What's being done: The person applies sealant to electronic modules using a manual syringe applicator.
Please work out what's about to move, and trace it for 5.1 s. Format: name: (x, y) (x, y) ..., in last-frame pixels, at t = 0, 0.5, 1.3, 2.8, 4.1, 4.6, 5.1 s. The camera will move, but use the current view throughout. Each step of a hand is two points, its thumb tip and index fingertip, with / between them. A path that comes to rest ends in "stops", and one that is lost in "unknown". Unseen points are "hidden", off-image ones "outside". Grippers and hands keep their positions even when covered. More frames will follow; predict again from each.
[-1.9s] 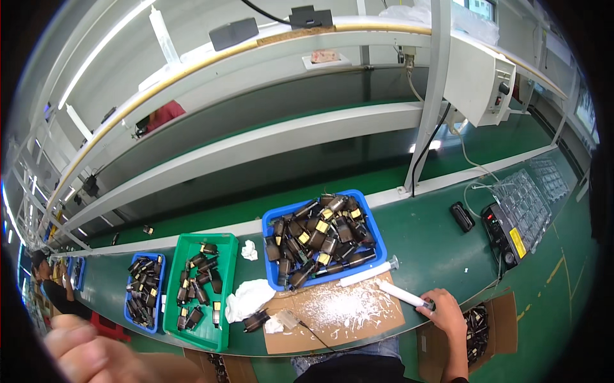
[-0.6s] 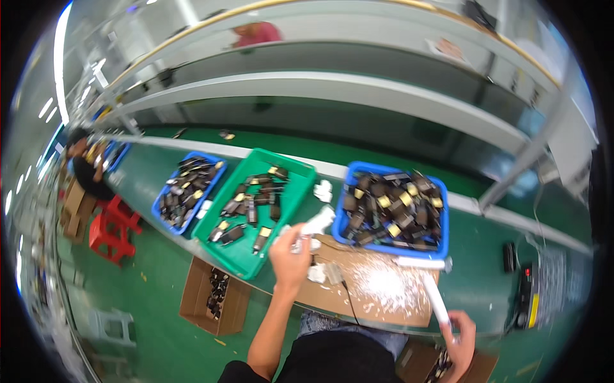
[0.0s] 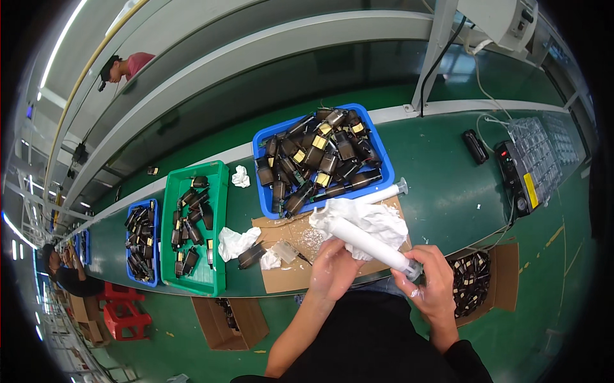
white sealant syringe with green cap and air hose: (372, 246) (368, 244) (377, 252) (360, 209) (345, 238) (358, 247) (375, 256)
crumpled white wiping cloth: (363, 225) (333, 225) (352, 239) (330, 231) (328, 237) (323, 241) (330, 250)
left hand: (343, 240)/(353, 219) (293, 232)/(316, 207) (329, 243)/(337, 228) (314, 248)/(317, 232) (310, 244)/(312, 227) (306, 251)/(309, 233) (306, 253)/(315, 236)
right hand: (396, 271)/(410, 255) (393, 267)/(404, 248) (396, 278)/(403, 252) (241, 370)/(216, 372) (321, 312)/(282, 277) (373, 315)/(363, 269) (393, 264)/(394, 245)

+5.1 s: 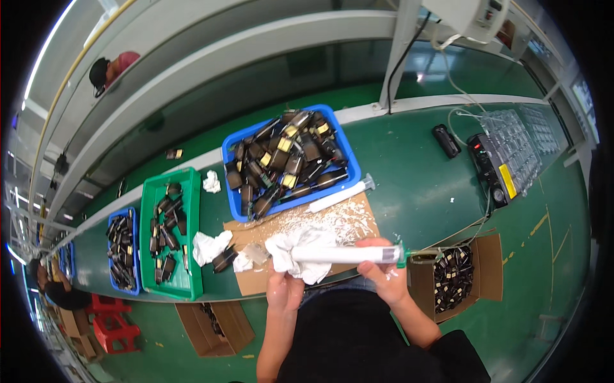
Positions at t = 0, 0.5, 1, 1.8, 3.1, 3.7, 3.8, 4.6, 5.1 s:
white sealant syringe with green cap and air hose: (343, 255) (377, 213) (382, 211) (384, 207) (320, 239) (332, 241) (327, 244) (350, 225) (370, 227)
crumpled white wiping cloth: (301, 251) (216, 234) (216, 215) stops
black electronic module with yellow label: (175, 153) (175, 153) (175, 153) (250, 158) hidden hidden hidden hidden hidden
left hand: (277, 254)/(285, 238) (203, 236)/(198, 224) (186, 173)/(187, 162) (248, 153)/(249, 132) (289, 243)/(295, 229) (311, 239)/(319, 228) (308, 242)/(315, 226) (280, 255)/(257, 239) (277, 271)/(249, 248)
right hand: (361, 263)/(361, 243) (403, 212)/(391, 203) (408, 208)/(396, 198) (405, 208)/(399, 199) (368, 259)/(378, 236) (367, 260)/(371, 240) (360, 263)/(360, 242) (371, 258)/(371, 242) (394, 253)/(393, 240)

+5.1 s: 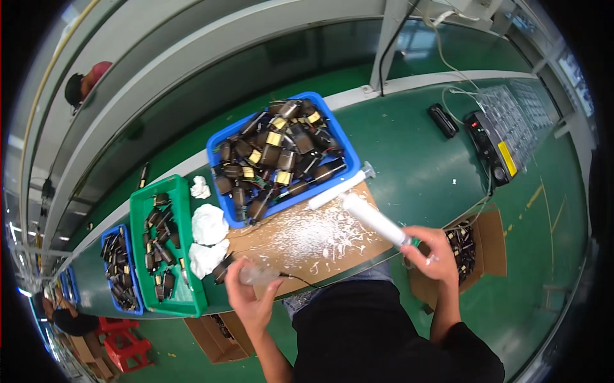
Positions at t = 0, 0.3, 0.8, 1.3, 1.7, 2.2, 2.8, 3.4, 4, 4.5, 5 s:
white sealant syringe with green cap and air hose: (377, 221) (428, 180) (341, 242) (329, 237) (317, 239) (319, 239) (317, 222) (392, 242) (395, 230) (404, 226) (400, 235)
clear clip-on trigger switch with black cable: (258, 275) (246, 250) (265, 219) (286, 219) (291, 225) (307, 227) (337, 232) (371, 236) (374, 227) (384, 220) (378, 229)
black electronic module with yellow label: (144, 175) (144, 175) (144, 175) (144, 175) (144, 175) (144, 175) (144, 175) (144, 175) (191, 140) (217, 141) (237, 156)
left hand: (283, 279)/(251, 258) (235, 255)/(239, 237) (250, 223)/(262, 206) (280, 224)/(287, 208) (294, 233)/(297, 213) (293, 231)/(297, 209) (270, 223)/(287, 210) (330, 287)/(331, 261) (193, 146)/(182, 137) (218, 147)/(207, 131) (155, 153)/(141, 149)
right hand: (405, 247)/(403, 233) (436, 220)/(434, 212) (379, 261)/(380, 245) (367, 258)/(369, 240) (356, 261)/(358, 243) (353, 260)/(350, 255) (342, 283)/(337, 262) (374, 244)/(373, 227) (379, 226)/(380, 215) (381, 223)/(381, 212) (379, 231)/(378, 214)

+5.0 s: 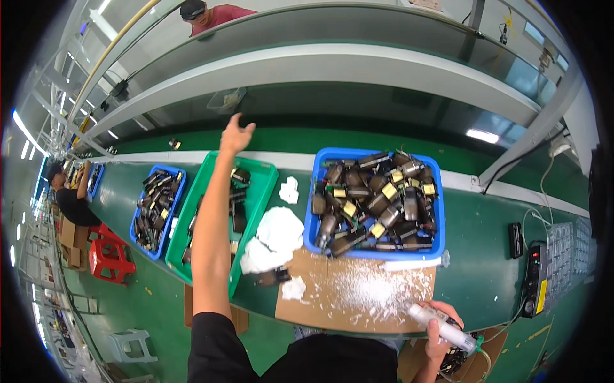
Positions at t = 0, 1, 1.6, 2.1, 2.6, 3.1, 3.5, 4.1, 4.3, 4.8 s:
white sealant syringe with green cap and air hose: (444, 328) (440, 359) (431, 355) (440, 328) (423, 357) (409, 335) (401, 329) (392, 332) (398, 331) (397, 303)
clear clip-on trigger switch with black cable: (432, 316) (431, 347) (422, 340) hidden hidden hidden hidden hidden hidden hidden
clear plastic box of needle tips: (227, 100) (178, 188) outside (387, 310) (422, 326) (432, 320) (422, 313) (411, 311) (414, 308) (412, 280)
left hand: (256, 127)/(242, 114) (147, 208)/(132, 211) (102, 23)/(93, 37) (319, 312)/(316, 311) (377, 305)/(374, 288) (390, 294)/(386, 283) (383, 298)/(383, 290) (372, 296)/(375, 288) (371, 292)/(376, 286) (362, 285)/(368, 273)
right hand: (432, 319)/(436, 303) (427, 353)/(434, 334) (418, 347)/(425, 327) (419, 315)/(412, 316) (413, 342)/(418, 341) (409, 333)/(416, 333) (401, 328)/(410, 327) (397, 328)/(403, 328) (397, 330)/(405, 330) (390, 321)/(400, 300)

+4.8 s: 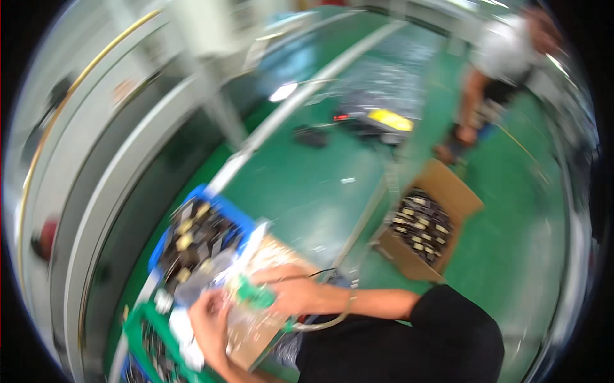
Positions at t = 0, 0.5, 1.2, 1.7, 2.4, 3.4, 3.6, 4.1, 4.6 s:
white sealant syringe with green cap and air hose: (251, 292) (224, 288) (297, 293) (273, 288) (241, 246) outside outside (203, 28) (247, 126)
clear plastic box of needle tips: (213, 280) (185, 305) (226, 304) (229, 278) (198, 279) (139, 35) (116, 11) hidden hidden
left hand: (228, 306)/(222, 297) (198, 310)/(193, 304) (237, 311)/(233, 308) (251, 295)/(246, 292) (193, 365)/(188, 360) (226, 364)/(220, 360) (232, 363)/(224, 358) outside outside
right hand: (267, 305)/(252, 288) (222, 299)/(220, 293) (270, 295)/(285, 295) (281, 301)/(272, 284) (241, 262)/(253, 259) outside outside unknown

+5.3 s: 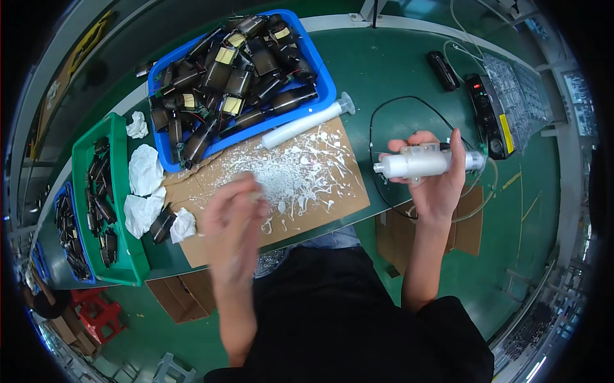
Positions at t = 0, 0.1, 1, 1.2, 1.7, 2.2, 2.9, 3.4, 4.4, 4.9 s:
white sealant syringe with green cap and air hose: (427, 164) (423, 171) (375, 212) (370, 203) (378, 189) (393, 155) (398, 157) (405, 170) (395, 214) (388, 218)
clear clip-on trigger switch with black cable: (420, 152) (418, 158) (360, 197) (356, 191) (360, 178) (374, 145) (379, 146) (386, 159) (386, 202) (376, 205)
small yellowish dispensing needle tip: hidden (282, 197) (293, 211) (285, 209) (273, 204) (261, 201) (261, 198) (262, 200) (320, 216) (318, 215)
left hand: (242, 198)/(249, 184) (265, 185)/(277, 170) (286, 215)/(291, 199) (278, 214)/(281, 198) (270, 214)/(272, 198) (260, 208)/(259, 195) (259, 206)/(256, 193) (260, 207)/(257, 194) (309, 215)/(321, 210) (312, 216)/(316, 206)
right hand: (460, 132)/(415, 137) (461, 142)/(418, 142) (373, 196)/(358, 180) (372, 189)/(355, 178) (373, 171)/(359, 161) (373, 136)/(369, 133) (379, 137)/(377, 133) (388, 150)/(385, 146) (402, 201)/(390, 186) (387, 203)/(381, 191)

